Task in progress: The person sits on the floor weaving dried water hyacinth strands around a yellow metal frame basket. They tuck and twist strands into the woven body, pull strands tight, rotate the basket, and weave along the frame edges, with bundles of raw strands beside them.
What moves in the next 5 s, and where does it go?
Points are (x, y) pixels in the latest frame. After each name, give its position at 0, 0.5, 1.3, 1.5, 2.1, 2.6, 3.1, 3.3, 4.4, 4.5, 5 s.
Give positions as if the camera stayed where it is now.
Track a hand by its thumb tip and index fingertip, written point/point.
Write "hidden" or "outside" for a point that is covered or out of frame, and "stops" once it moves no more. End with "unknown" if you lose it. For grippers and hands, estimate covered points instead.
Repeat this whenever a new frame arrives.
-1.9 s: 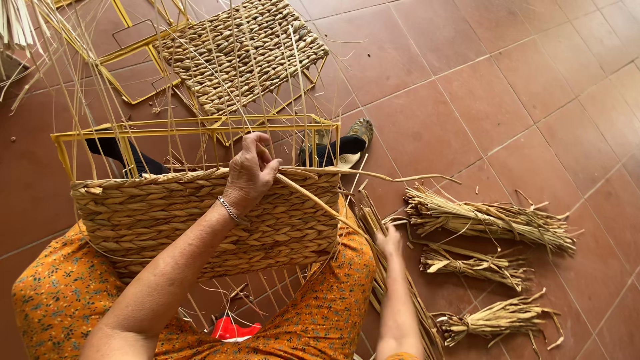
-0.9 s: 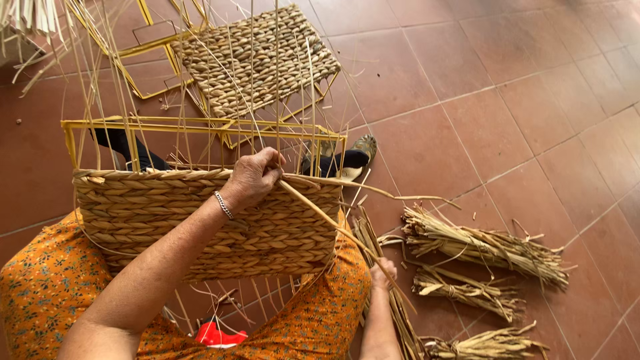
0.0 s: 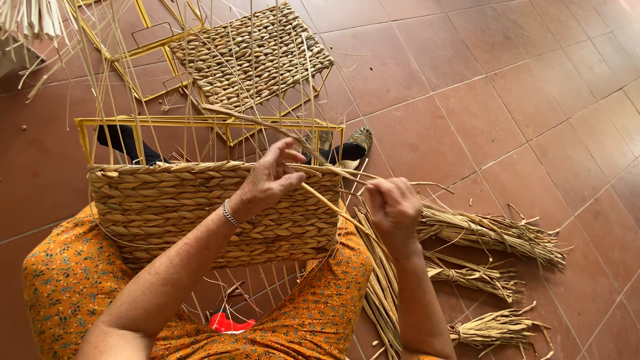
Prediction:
dried water hyacinth strand: (335, 168) (300, 167) (364, 180) (360, 176) (364, 178) (358, 171) (370, 171) (366, 170) (368, 214) (368, 208) (366, 194)
dried water hyacinth strand: (345, 216) (345, 216) (321, 202) (311, 193) (359, 217) (363, 216) (379, 91) (301, 70) (344, 213) stops
left hand: (296, 170)/(294, 142) (221, 134)/(227, 135) (273, 164)/(275, 155) (282, 161)/(282, 149) (276, 178)/(272, 178) (285, 155)/(285, 133) (290, 160)/(289, 158) (285, 156)/(281, 146) (296, 154)/(293, 154) stops
right hand: (369, 186)/(371, 184) (341, 184)/(342, 178) (316, 161)/(316, 157) (311, 164)/(315, 164) (284, 171)/(300, 172) (299, 190)/(308, 180) (312, 151)/(320, 145) (300, 152)/(301, 138) (326, 178)/(332, 186) (346, 178)/(347, 187) (361, 239)/(361, 240)

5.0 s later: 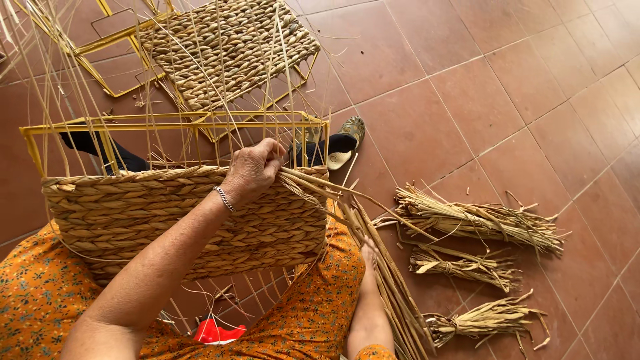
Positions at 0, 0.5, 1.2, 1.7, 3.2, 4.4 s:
dried water hyacinth strand: hidden (426, 243) (379, 174) (376, 179) (378, 174) (377, 188)
left hand: (282, 158)/(280, 155) (280, 163)/(279, 159) (275, 169)/(271, 151) (274, 154)/(277, 148) (278, 149)/(279, 125) (290, 160)/(284, 158)
right hand: (358, 238)/(359, 238) (429, 233)/(429, 232) (345, 161)/(346, 155) (308, 163)/(313, 162) (298, 182)/(313, 175) (300, 149)/(296, 139)

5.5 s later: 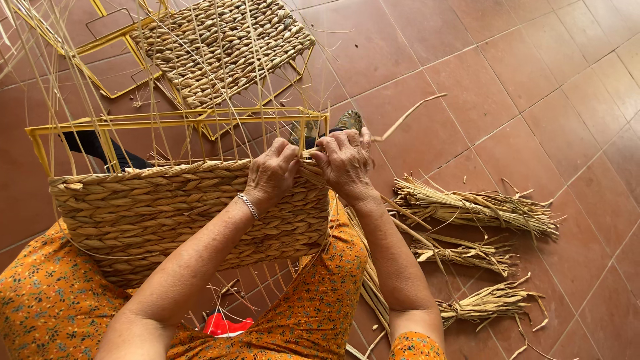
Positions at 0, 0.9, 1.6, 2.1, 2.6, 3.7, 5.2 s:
dried water hyacinth strand: (385, 202) (386, 209) (411, 89) (337, 51) (385, 138) (375, 162) hidden
left hand: (298, 159)/(295, 154) (301, 147)/(292, 118) (308, 157)/(306, 154) (301, 148)/(295, 139) (316, 157)/(314, 150) (313, 158)/(320, 146) (325, 152)/(311, 158)
right hand: (310, 153)/(321, 144) (316, 172)/(330, 169) (334, 147)/(333, 138) (312, 143)/(315, 141) (317, 150)/(323, 131) (331, 189)/(340, 164) (324, 121)/(316, 117)

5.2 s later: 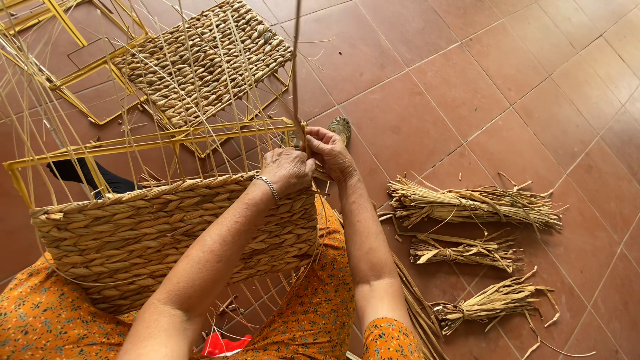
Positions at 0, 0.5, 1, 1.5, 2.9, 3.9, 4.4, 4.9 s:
dried water hyacinth strand: hidden hidden (388, 141) hidden (411, 87) (374, 86) (409, 82) (403, 91)
left hand: (311, 161)/(299, 168) (260, 174)/(264, 168) (284, 180)/(295, 163) (303, 150)/(305, 150) (277, 146)/(292, 151) (273, 148)/(290, 155) stops
right hand: (307, 131)/(299, 127) (328, 129)/(320, 142) (385, 134)/(370, 138) (309, 160)/(312, 149) (311, 159)/(310, 155) (312, 156)/(312, 153) (313, 156)/(318, 157) (315, 156)/(315, 151)

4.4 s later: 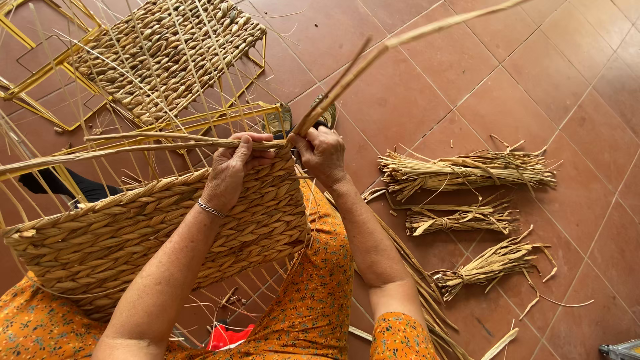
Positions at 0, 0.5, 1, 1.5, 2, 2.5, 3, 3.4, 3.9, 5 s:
woven basket with yellow metal frame: (160, 221) (160, 224) (162, 224) (162, 225) (163, 224) (162, 226) (186, 204) (188, 203) (198, 196) (162, 227)
dried water hyacinth strand: (385, 46) (379, 56) (420, 111) (367, 43) (379, 99) hidden hidden hidden hidden hidden
left hand: (246, 136)/(265, 139) (248, 137)/(266, 140) (248, 138)/(268, 140) (249, 137)/(268, 141) (259, 151)/(272, 150) (286, 151)/(290, 131) (282, 101)/(274, 90) (292, 127)/(277, 108) (174, 177)/(172, 163) outside
right hand: (292, 137)/(298, 137) (294, 137)/(294, 131) (291, 131)/(291, 130) (288, 128)/(286, 130) (302, 126)/(295, 136) (286, 116)/(285, 113) (295, 107)/(283, 106) (298, 111)/(297, 105) (285, 114)/(291, 116) (288, 130)/(295, 129)

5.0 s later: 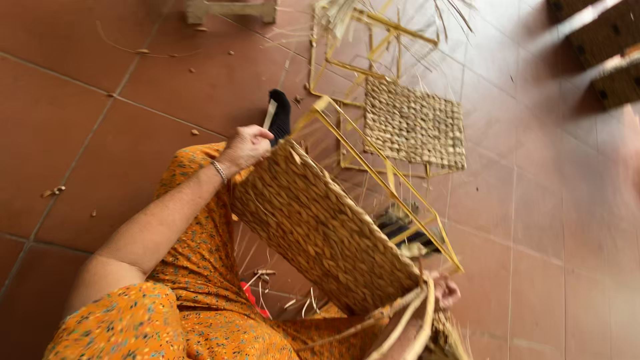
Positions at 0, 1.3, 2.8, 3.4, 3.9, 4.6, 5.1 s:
woven basket with yellow metal frame: (330, 220) (336, 232) (333, 228) (332, 228) (340, 231) (337, 232) (329, 226)
left hand: (272, 139)/(274, 135) (395, 268)/(401, 267) (386, 256)/(392, 255) (382, 275)/(395, 265) (412, 273)/(422, 271) (411, 283)/(415, 285) (378, 249)/(375, 247)
right hand: (444, 256)/(446, 259) (417, 295)/(430, 288) (426, 276)/(429, 277) (428, 273)/(431, 267) (423, 274)/(424, 271) (418, 271)/(422, 268) (415, 268)/(417, 270)

